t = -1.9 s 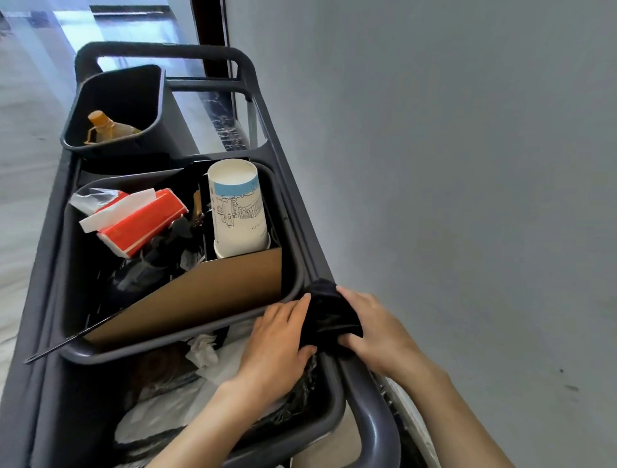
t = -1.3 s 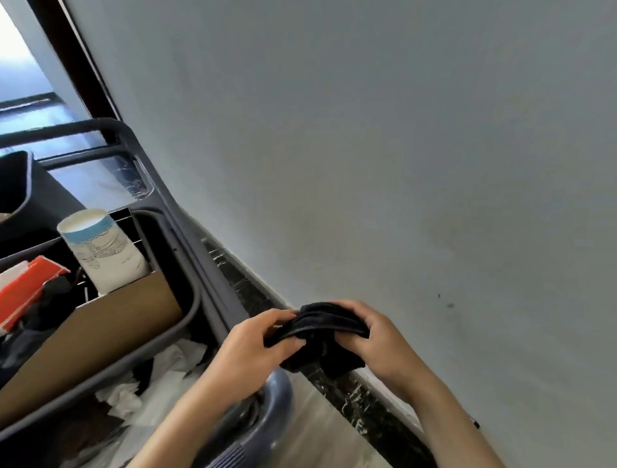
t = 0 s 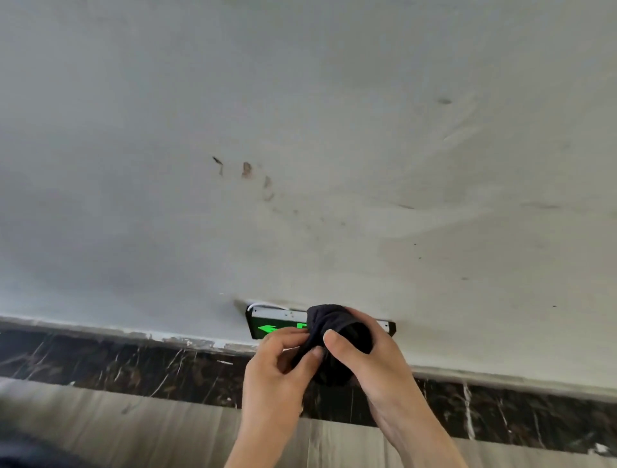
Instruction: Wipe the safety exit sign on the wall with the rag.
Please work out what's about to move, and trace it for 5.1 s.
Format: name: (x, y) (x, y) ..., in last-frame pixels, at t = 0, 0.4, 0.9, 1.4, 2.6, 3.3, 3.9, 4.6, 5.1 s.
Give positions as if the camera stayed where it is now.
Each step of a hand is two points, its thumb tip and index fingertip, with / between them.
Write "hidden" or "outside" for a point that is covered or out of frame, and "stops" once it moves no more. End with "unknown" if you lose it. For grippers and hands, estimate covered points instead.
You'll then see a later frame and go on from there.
black cloth rag: (334, 338) (322, 356) (325, 367) (331, 365) (254, 320) (288, 323) (335, 329) (368, 335) (412, 362)
left hand: (317, 353)/(317, 337) (294, 350)/(306, 345) (282, 276)/(278, 243) (312, 233)/(332, 210) (311, 235)/(334, 211) (308, 228)/(333, 209) stops
right hand: (323, 340)/(330, 313) (321, 347)/(323, 335) (328, 368)/(332, 341) (329, 366)/(341, 345) (249, 343)/(260, 319) (289, 337)/(301, 319) (339, 339)/(347, 322) (367, 360)/(377, 343) (417, 368)/(423, 351)

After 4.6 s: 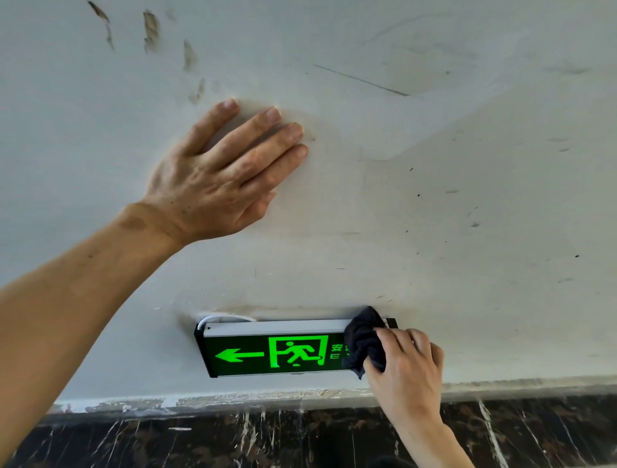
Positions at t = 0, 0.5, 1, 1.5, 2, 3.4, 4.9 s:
black cloth rag: (364, 340) (428, 363) (387, 342) (382, 358) (376, 373) (317, 398) (253, 442)
right hand: (367, 375)/(377, 348) (435, 372)/(438, 345) (388, 341)/(398, 320) (389, 356)/(394, 335) (383, 372)/(386, 352) (321, 395)/(321, 368) (261, 435)/(261, 415)

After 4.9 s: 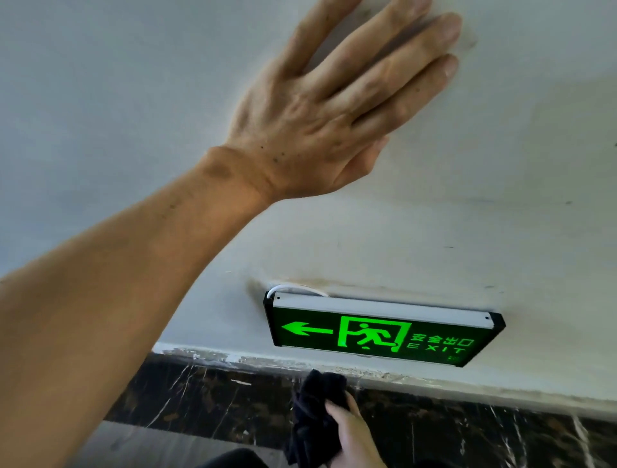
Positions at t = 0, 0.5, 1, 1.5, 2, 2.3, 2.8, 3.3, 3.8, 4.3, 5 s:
black cloth rag: (314, 417) (483, 397) (478, 360) (469, 343) (392, 339) (353, 335) (267, 330) (424, 395) (455, 374) (393, 366) (274, 351)
right hand: (323, 412)/(322, 390) (495, 387)/(519, 380) (486, 345)/(517, 328) (446, 343)/(475, 317) (378, 338)/(400, 313) (334, 336)/(353, 309) (258, 335)/(265, 303) (424, 392)/(444, 370) (453, 361)/(470, 344) (387, 354)/(400, 337) (271, 341)/(275, 325)

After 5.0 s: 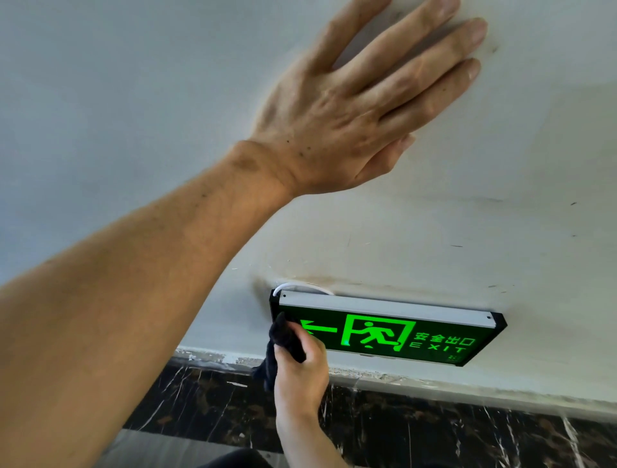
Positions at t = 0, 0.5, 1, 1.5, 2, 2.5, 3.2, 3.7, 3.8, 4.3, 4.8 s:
black cloth rag: (280, 349) (348, 389) (454, 383) (421, 371) (420, 371) (337, 360) (273, 363) (308, 395) (322, 395) (369, 404) (327, 411)
left hand: (403, 105)/(456, 38) (399, 99)/(461, 26) (399, 101)/(460, 30) (399, 103)/(462, 28) (401, 99)/(458, 30) (401, 97)/(457, 36) (401, 95)/(454, 35) (398, 114)/(453, 38) (397, 129)/(455, 47) (361, 357)/(364, 321) (325, 383)/(316, 358)
right hand: (276, 339)/(281, 323) (352, 381)/(369, 357) (447, 372)/(475, 370) (412, 368)/(435, 356) (416, 370)/(430, 351) (330, 361)/(342, 345) (268, 364)/(275, 346) (306, 386)/(318, 363) (320, 388)/(332, 365) (412, 365)/(376, 357) (372, 383)/(335, 367)

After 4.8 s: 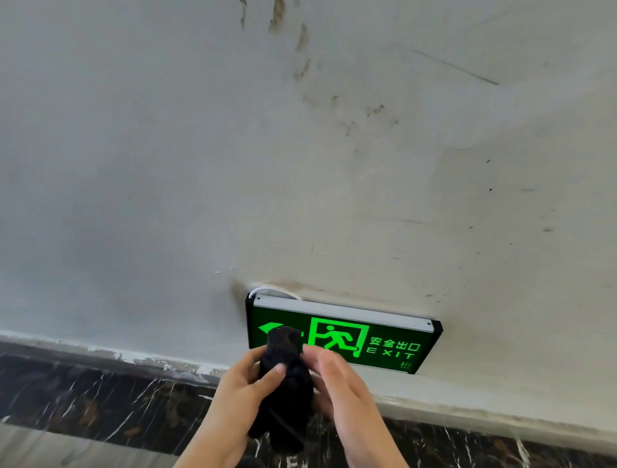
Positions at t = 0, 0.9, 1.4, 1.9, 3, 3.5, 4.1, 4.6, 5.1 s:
black cloth rag: (284, 388) (212, 333) (234, 312) (240, 345) (222, 396) (296, 391) (339, 388) (385, 324) hidden
left hand: (286, 371)/(282, 352) (218, 338)/(201, 314) (232, 329)/(236, 296) (231, 360)/(246, 328) (211, 388)/(218, 379) (289, 370)/(304, 361) (336, 401)/(330, 361) (355, 304)/(361, 300) unknown
right hand: (316, 352)/(292, 347) (348, 218)/(356, 175) (347, 220)/(354, 175) (347, 220)/(355, 176) (351, 225)/(359, 176) (334, 356)/(330, 301) (362, 386)/(363, 365) (429, 312)/(425, 314) unknown

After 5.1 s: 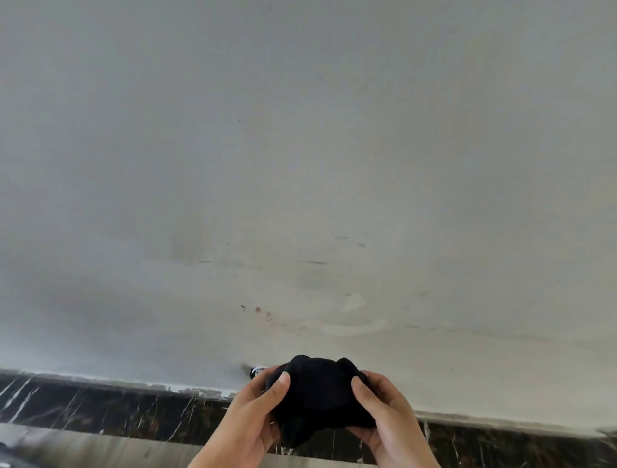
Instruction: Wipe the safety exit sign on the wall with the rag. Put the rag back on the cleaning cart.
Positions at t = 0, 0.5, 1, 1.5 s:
black cloth rag: (316, 396) (260, 403) outside outside
left hand: (295, 385)/(301, 372) (223, 402)/(239, 378) outside outside
right hand: (349, 387)/(347, 382) (301, 395)/(300, 372) (4, 451)/outside outside

